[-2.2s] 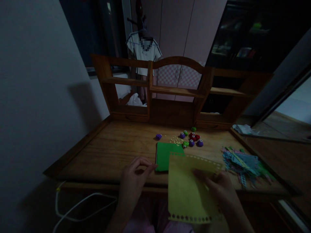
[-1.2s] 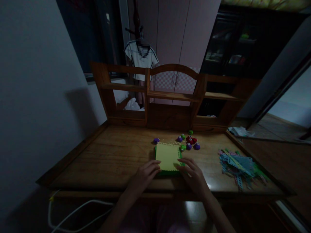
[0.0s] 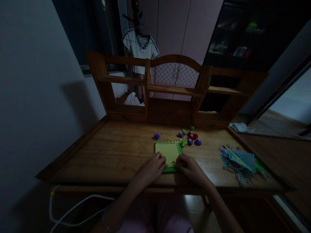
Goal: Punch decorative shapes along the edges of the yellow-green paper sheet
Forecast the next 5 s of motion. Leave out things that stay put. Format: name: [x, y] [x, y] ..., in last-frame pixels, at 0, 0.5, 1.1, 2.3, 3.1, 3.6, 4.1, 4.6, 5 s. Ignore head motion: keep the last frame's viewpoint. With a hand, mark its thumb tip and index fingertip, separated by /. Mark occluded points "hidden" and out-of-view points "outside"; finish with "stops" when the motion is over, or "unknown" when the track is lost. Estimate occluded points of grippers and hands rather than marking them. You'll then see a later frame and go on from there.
left hand: [167, 165]/[166, 166] [169, 165]/[166, 166] [169, 166]/[166, 164] [158, 172]/[159, 162] [158, 172]/[159, 162] [157, 172]/[158, 163] [171, 174]/[175, 166] [170, 175]/[175, 169] [163, 178]/[170, 170]
right hand: [177, 164]/[177, 165] [176, 165]/[177, 165] [176, 165]/[177, 164] [175, 162]/[176, 153] [175, 166]/[176, 149] [188, 162]/[185, 151] [189, 173]/[182, 162] [184, 177]/[177, 168] [187, 177]/[178, 167]

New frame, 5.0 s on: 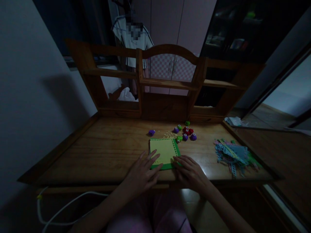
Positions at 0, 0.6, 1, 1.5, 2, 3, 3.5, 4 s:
left hand: [157, 175]/[164, 166] [143, 177]/[152, 167] [159, 181]/[165, 167] [156, 186]/[163, 169] [155, 162]/[154, 157] [153, 161]/[155, 157] stops
right hand: [181, 172]/[172, 163] [187, 172]/[179, 164] [184, 171]/[177, 160] [177, 176]/[171, 164] [179, 178]/[172, 167] [158, 164]/[158, 159] [154, 164]/[154, 162] [156, 165]/[155, 165]

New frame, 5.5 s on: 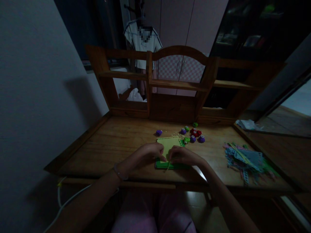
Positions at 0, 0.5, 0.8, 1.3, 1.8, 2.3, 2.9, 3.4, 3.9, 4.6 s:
punched yellow-green paper strip: [170, 163] [175, 167] [174, 164] [177, 162] [178, 163] [178, 167] [178, 168] [195, 166] [243, 156] hidden
left hand: [167, 161]/[161, 155] [166, 161]/[162, 156] [171, 160]/[164, 155] [170, 161]/[168, 153] [170, 164]/[168, 154] [170, 164]/[168, 154] [170, 164]/[168, 154] [169, 163]/[168, 154] [175, 166]/[170, 154] [181, 160]/[183, 158]
right hand: [173, 163]/[171, 160] [180, 168]/[177, 164] [178, 163]/[175, 161] [184, 166]/[182, 164] [183, 163]/[181, 163] [188, 164]/[183, 158] [187, 162]/[185, 161] [204, 166]/[203, 166] [255, 161]/[252, 159] [230, 159]/[229, 155]

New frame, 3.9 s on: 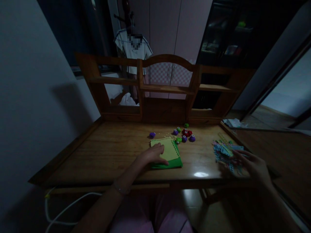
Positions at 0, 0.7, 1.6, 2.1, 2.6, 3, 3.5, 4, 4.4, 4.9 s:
left hand: [168, 165]/[163, 155] [173, 158]/[176, 157] [155, 155]/[159, 152] [162, 161]/[159, 159] [163, 160]/[160, 161] [162, 159]/[160, 160] [163, 159]/[160, 160] [162, 161]/[158, 160] [165, 161]/[160, 156] [162, 160]/[160, 159]
right hand: [236, 153]/[234, 152] [215, 153]/[215, 150] [174, 157]/[172, 158] [172, 159]/[172, 159] [170, 159]/[170, 157] stops

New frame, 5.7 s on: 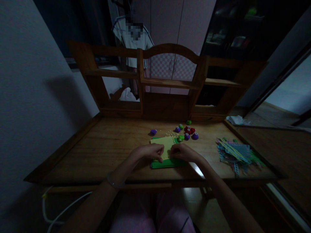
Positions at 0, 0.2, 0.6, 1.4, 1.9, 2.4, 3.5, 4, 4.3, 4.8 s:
left hand: [162, 162]/[161, 156] [162, 164]/[160, 157] [158, 164]/[159, 158] [159, 176]/[163, 160] [161, 178]/[162, 162] [158, 177]/[162, 161] [163, 172]/[168, 159] [148, 173]/[154, 163] [153, 172]/[160, 163] [163, 176]/[169, 165]
right hand: [171, 157]/[171, 156] [171, 156]/[171, 156] [171, 157]/[172, 156] [171, 156]/[172, 156] [170, 169]/[163, 159] [177, 163]/[169, 158] [175, 166]/[168, 157] [175, 166]/[168, 157] [174, 169]/[168, 158] [179, 169]/[172, 158]

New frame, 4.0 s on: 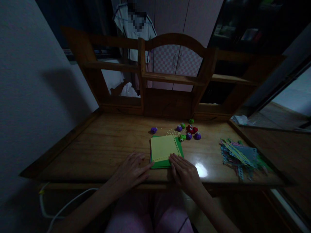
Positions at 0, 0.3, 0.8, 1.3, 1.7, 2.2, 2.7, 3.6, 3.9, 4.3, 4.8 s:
left hand: [146, 174]/[153, 163] [152, 173]/[160, 165] [162, 178]/[168, 166] [172, 178]/[175, 164] [171, 178]/[176, 164] [167, 181]/[173, 165] [149, 180]/[157, 168] [155, 155]/[155, 150] [153, 158]/[155, 152] [153, 160]/[155, 155] [152, 160]/[154, 155]
right hand: [175, 168]/[168, 158] [174, 171]/[168, 160] [180, 171]/[172, 160] [186, 169]/[180, 158] [186, 168]/[181, 160] [176, 172]/[171, 159] [182, 172]/[176, 161] [163, 164]/[163, 156] [157, 165]/[158, 162] [152, 164]/[151, 163] [155, 171]/[154, 170]

